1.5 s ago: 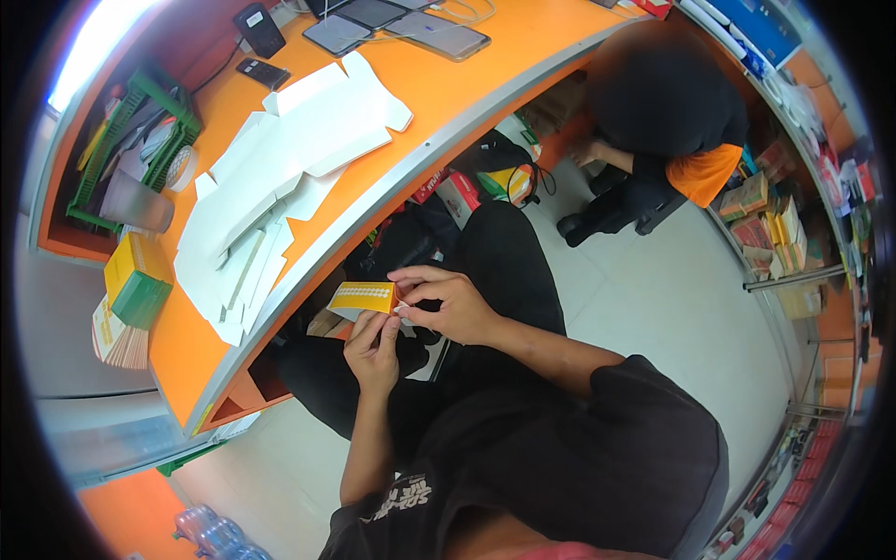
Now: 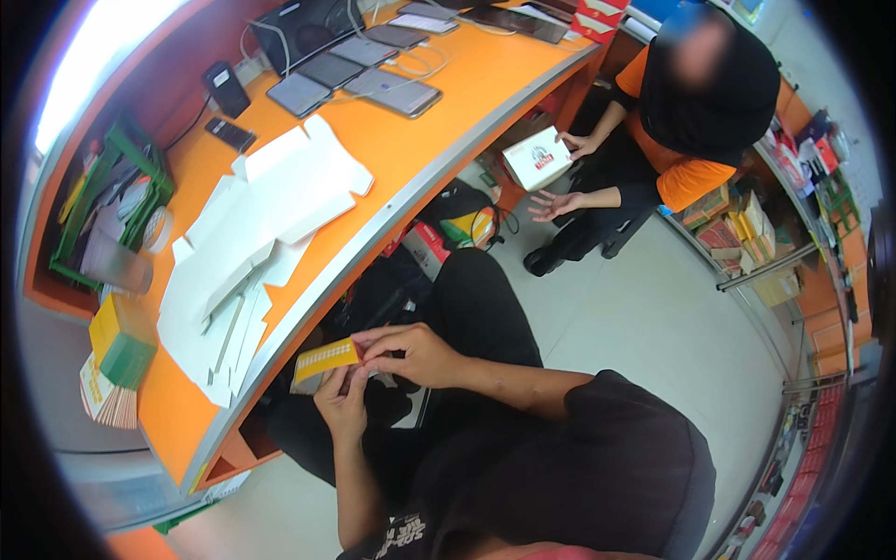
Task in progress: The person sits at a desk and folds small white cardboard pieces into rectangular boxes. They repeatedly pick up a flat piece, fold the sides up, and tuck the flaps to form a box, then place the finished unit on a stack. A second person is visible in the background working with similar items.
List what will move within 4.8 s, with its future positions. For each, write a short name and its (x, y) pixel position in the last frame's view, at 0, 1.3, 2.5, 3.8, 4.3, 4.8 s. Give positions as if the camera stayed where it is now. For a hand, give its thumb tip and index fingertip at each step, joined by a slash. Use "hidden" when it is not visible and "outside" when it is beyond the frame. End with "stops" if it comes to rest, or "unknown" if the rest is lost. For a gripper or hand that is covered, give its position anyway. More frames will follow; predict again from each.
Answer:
printed cardboard food box: (330, 364) (370, 317) (358, 332) (365, 370) (364, 362) (353, 358)
left hand: (365, 368)/(356, 354) (395, 351)/(388, 341) (381, 339)/(381, 329) (387, 349)/(391, 339) (371, 346)/(377, 346) (377, 348)/(374, 340)
right hand: (372, 366)/(366, 357) (388, 321)/(388, 321) (389, 336)/(386, 329) (394, 361)/(387, 323) (394, 342)/(394, 331) (387, 338)/(388, 332)

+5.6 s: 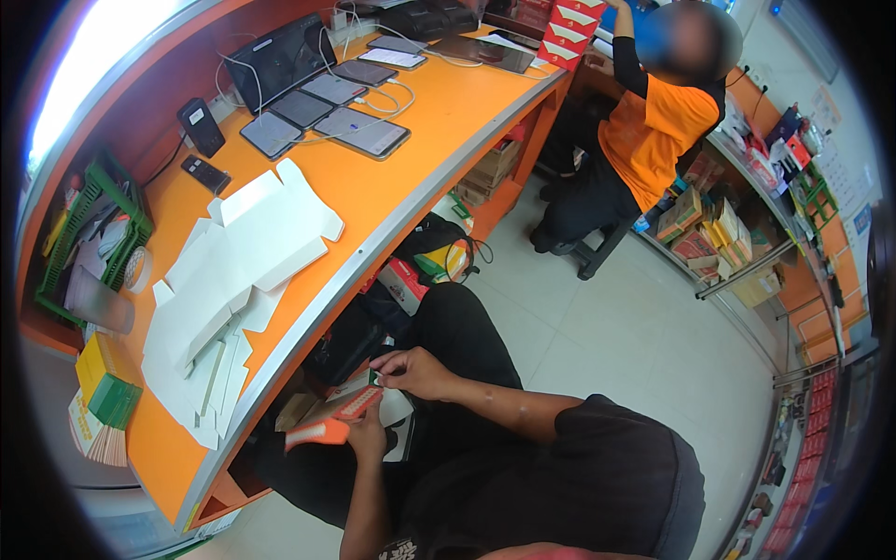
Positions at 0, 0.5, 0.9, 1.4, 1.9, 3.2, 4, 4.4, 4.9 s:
printed cardboard food box: (344, 410) (340, 414) (341, 411) (334, 398) (363, 391) (386, 415) (374, 413) (363, 406) (382, 417)
left hand: (370, 394)/(368, 390) (368, 396)/(358, 392) (368, 394)/(362, 390) (376, 398)/(376, 395) (382, 396)/(379, 390) (367, 390)/(366, 383) (364, 386)/(359, 379) (389, 404)/(381, 384) (381, 443)/(372, 423)
right hand: (381, 382)/(378, 378) (376, 388)/(374, 383) (376, 385)/(371, 378) (379, 378)/(376, 369) (371, 378)/(372, 356) (372, 379)/(368, 376) (370, 382)/(363, 375) (361, 369)/(358, 359) (340, 395)/(336, 391)

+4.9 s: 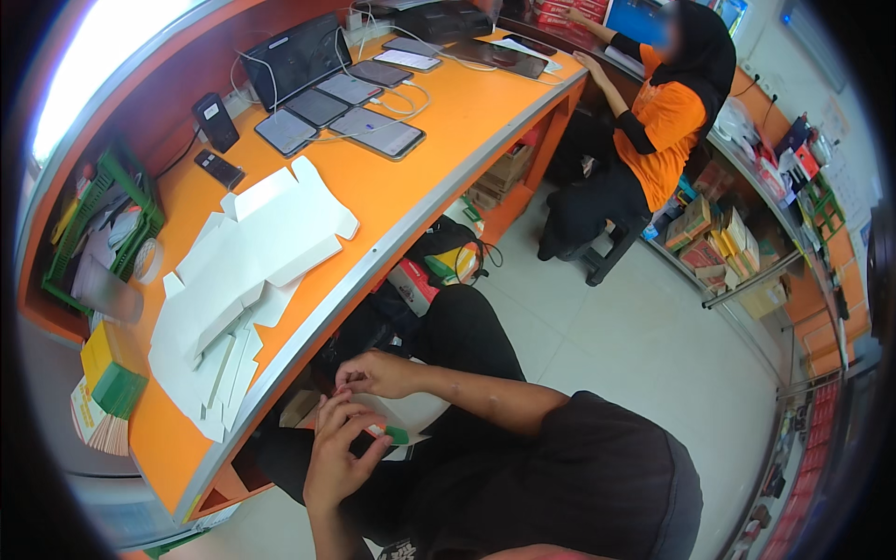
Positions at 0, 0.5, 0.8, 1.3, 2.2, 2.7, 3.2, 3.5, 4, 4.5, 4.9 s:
printed cardboard food box: (389, 416) (356, 388) (366, 394) (365, 381) (364, 388) (385, 428) (387, 425) (381, 429) (375, 398) (390, 418) (394, 428)
left hand: (387, 441)/(379, 421) (333, 401)/(326, 417) (332, 399)/(331, 409) (344, 406)/(345, 410) (341, 408)/(347, 403) (355, 420)/(359, 423) (349, 414)/(349, 423) (355, 416)/(353, 421) (355, 397)/(337, 384) (344, 396)/(347, 393) (334, 410)/(352, 411)
right hand: (347, 393)/(344, 388) (361, 409)/(354, 402) (363, 403)/(358, 392) (363, 404)/(362, 398) (359, 407)/(358, 400) (364, 428)/(367, 421) (364, 424)/(363, 425) (364, 428)/(364, 433) (359, 395)/(350, 398) (378, 350)/(364, 349) (361, 371)/(376, 381)

